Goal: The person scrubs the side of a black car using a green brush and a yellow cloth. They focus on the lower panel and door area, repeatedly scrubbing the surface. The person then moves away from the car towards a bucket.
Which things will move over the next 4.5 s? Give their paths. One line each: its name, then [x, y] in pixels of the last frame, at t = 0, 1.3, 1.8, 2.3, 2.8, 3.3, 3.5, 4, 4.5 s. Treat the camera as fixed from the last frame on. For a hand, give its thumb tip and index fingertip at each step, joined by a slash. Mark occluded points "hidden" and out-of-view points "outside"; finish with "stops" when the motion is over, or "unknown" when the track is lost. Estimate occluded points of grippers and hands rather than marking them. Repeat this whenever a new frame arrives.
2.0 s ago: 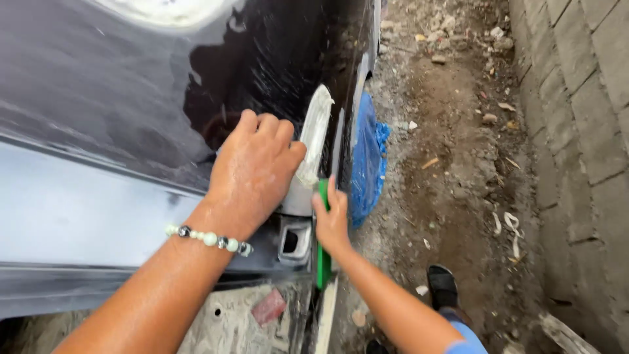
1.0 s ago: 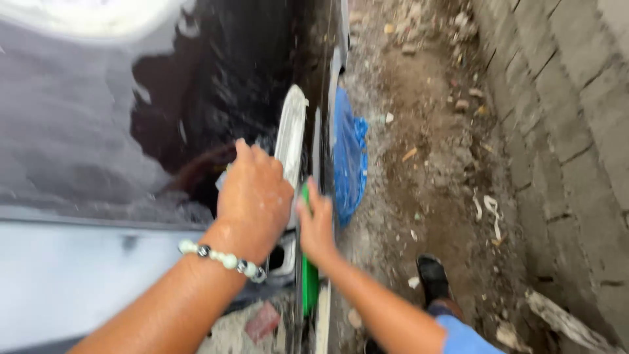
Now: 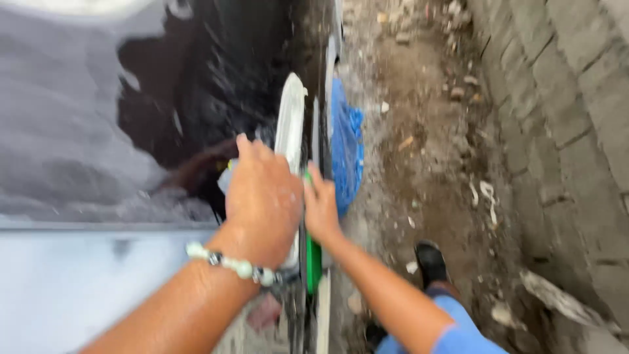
green scrubbing block: [313, 236] [311, 228] [316, 254] [312, 279] [308, 279] [316, 238] [316, 252] [313, 289] [314, 263]
yellow and grey cloth: [227, 177] [230, 166] [234, 163] [235, 169] [232, 182] [229, 166] [227, 164] [234, 182] [234, 182]
left hand: [276, 213]/[275, 186] [284, 199]/[282, 176] [293, 198]/[286, 177] [292, 198]/[284, 172] [293, 201]/[284, 177] [295, 196]/[286, 176] [290, 203]/[286, 182] [291, 210]/[285, 181] [289, 210]/[285, 183]
right hand: [305, 182]/[312, 164] [308, 191]/[314, 174] [311, 196]/[316, 179] [306, 215]/[312, 191] [301, 212]/[310, 186] [311, 205]/[317, 184] [308, 205]/[317, 181] [308, 225]/[312, 198] [303, 211]/[316, 182]

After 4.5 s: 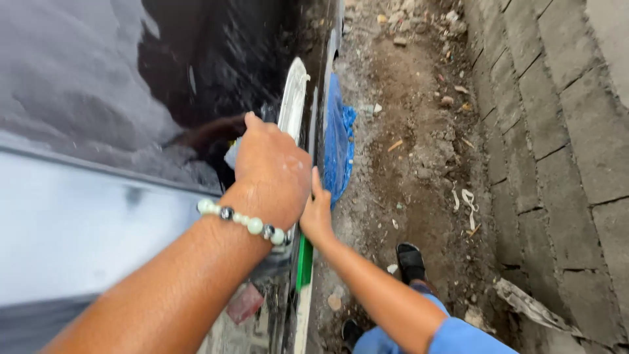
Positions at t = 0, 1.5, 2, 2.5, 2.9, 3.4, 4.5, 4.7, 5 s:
green scrubbing block: [306, 246] [315, 222] [323, 217] [302, 153] [306, 157] [318, 204] [301, 179] [299, 173] [300, 173]
yellow and grey cloth: [234, 154] [256, 158] [255, 146] [255, 134] [259, 134] hidden [242, 154] [241, 148] [245, 149]
left hand: [289, 186]/[285, 160] [278, 183]/[286, 151] [279, 190]/[287, 141] [274, 192]/[281, 119] [280, 193]/[287, 113] [283, 172]/[290, 127] [273, 179]/[276, 129] [273, 177]/[275, 125] [273, 176]/[278, 121]
right hand: [297, 194]/[311, 166] [307, 176]/[320, 154] [303, 206]/[308, 175] [291, 182]/[300, 133] [292, 179]/[298, 129] [286, 182]/[286, 139] [288, 195]/[291, 161] [284, 197]/[285, 162] [286, 198]/[286, 162]

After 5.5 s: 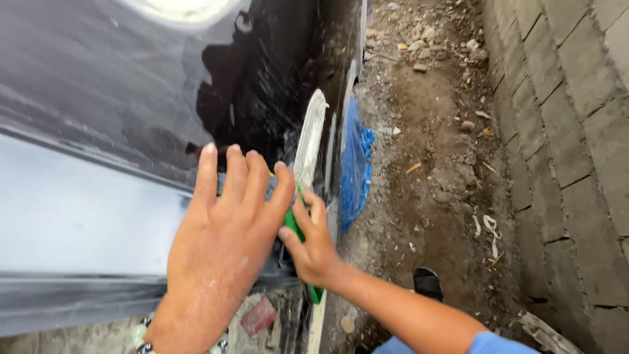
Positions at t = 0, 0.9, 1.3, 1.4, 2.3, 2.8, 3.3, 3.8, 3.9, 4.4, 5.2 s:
green scrubbing block: [304, 244] [301, 229] [308, 254] [304, 228] [309, 254] [305, 251] [317, 261] [319, 216] [329, 212] [331, 202] [340, 212]
yellow and grey cloth: [246, 187] [268, 186] [271, 180] [270, 179] [273, 183] [288, 233] [293, 244] [294, 203] [297, 199] hidden hidden
left hand: [264, 206]/[272, 158] [271, 206]/[285, 156] [274, 210]/[286, 160] [274, 210]/[289, 161] [276, 212]/[293, 165] [284, 234]/[289, 196] [292, 257]/[299, 211] [298, 247]/[298, 200] [303, 233]/[300, 200] [314, 219]/[305, 194] [307, 230]/[299, 212]
right hand: [286, 212]/[293, 170] [288, 189]/[304, 149] [287, 200]/[306, 161] [287, 190]/[303, 149] [287, 215]/[305, 173] [292, 221]/[309, 185] [298, 229]/[312, 194] [310, 236]/[314, 191] [319, 233]/[323, 188] [325, 231]/[320, 196] [327, 238]/[321, 202]

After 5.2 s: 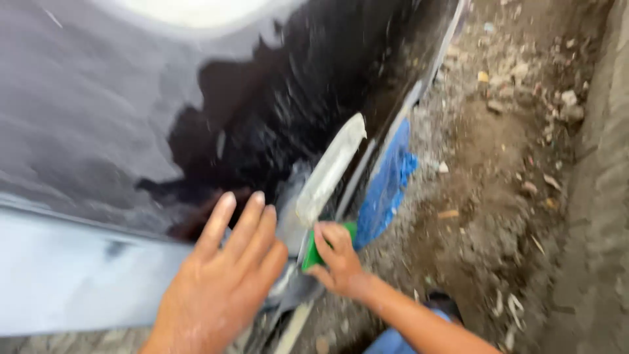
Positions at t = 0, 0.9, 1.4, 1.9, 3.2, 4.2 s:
green scrubbing block: [326, 244] [319, 237] [331, 252] [314, 220] [329, 250] [331, 244]
left hand: [268, 264]/[267, 241] [282, 266]/[284, 237] [284, 267]/[285, 240] [280, 274]/[275, 250] [297, 274]/[292, 247] [283, 315]/[278, 267]
right hand: [302, 265]/[311, 226] [299, 266]/[309, 228] [299, 272]/[313, 231] [292, 255]/[302, 218] [311, 261]/[326, 223] [306, 262]/[321, 221]

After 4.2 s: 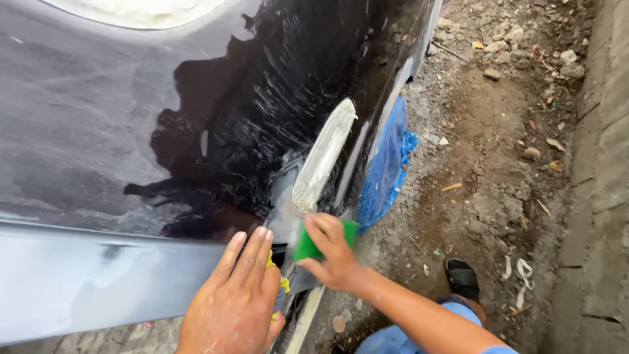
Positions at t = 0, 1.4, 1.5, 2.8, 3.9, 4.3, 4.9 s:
green scrubbing block: [322, 239] [327, 243] [313, 238] [298, 229] [292, 246] [295, 208] [296, 231]
yellow and grey cloth: [277, 276] [281, 306] [281, 305] hidden [281, 291] [285, 280] [282, 299]
left hand: [278, 317]/[266, 271] [283, 309]/[271, 266] [283, 309]/[274, 266] [281, 309]/[272, 262] [278, 310]/[267, 265] [282, 312]/[268, 271] [285, 303]/[274, 259]
right hand: [301, 260]/[308, 218] [305, 260]/[315, 218] [302, 264]/[311, 221] [289, 257]/[298, 212] [279, 251]/[295, 202] [280, 242]/[302, 193] [286, 253]/[302, 205]

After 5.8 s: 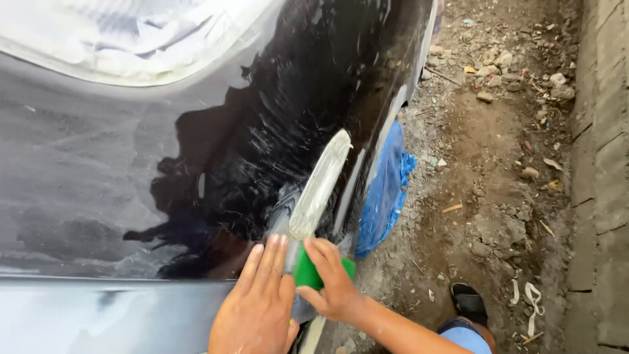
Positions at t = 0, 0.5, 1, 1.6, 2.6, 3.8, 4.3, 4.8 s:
green scrubbing block: [319, 269] [317, 249] [318, 246] [307, 286] [312, 268] [316, 266] [334, 233] [326, 250]
yellow and grey cloth: hidden hidden hidden hidden hidden [248, 304] [260, 306] [264, 304]
left hand: [290, 315]/[280, 277] [290, 307]/[286, 265] [285, 315]/[284, 268] [279, 318]/[281, 271] [278, 307]/[278, 276] [297, 306]/[288, 277] [312, 299]/[300, 278] [318, 306]/[309, 274]
right hand: [295, 283]/[306, 236] [308, 260]/[328, 221] [303, 250]/[326, 216] [302, 248]/[326, 218] [301, 244]/[321, 219] [315, 233]/[336, 213] [336, 206]/[355, 191] [327, 234]/[345, 217]

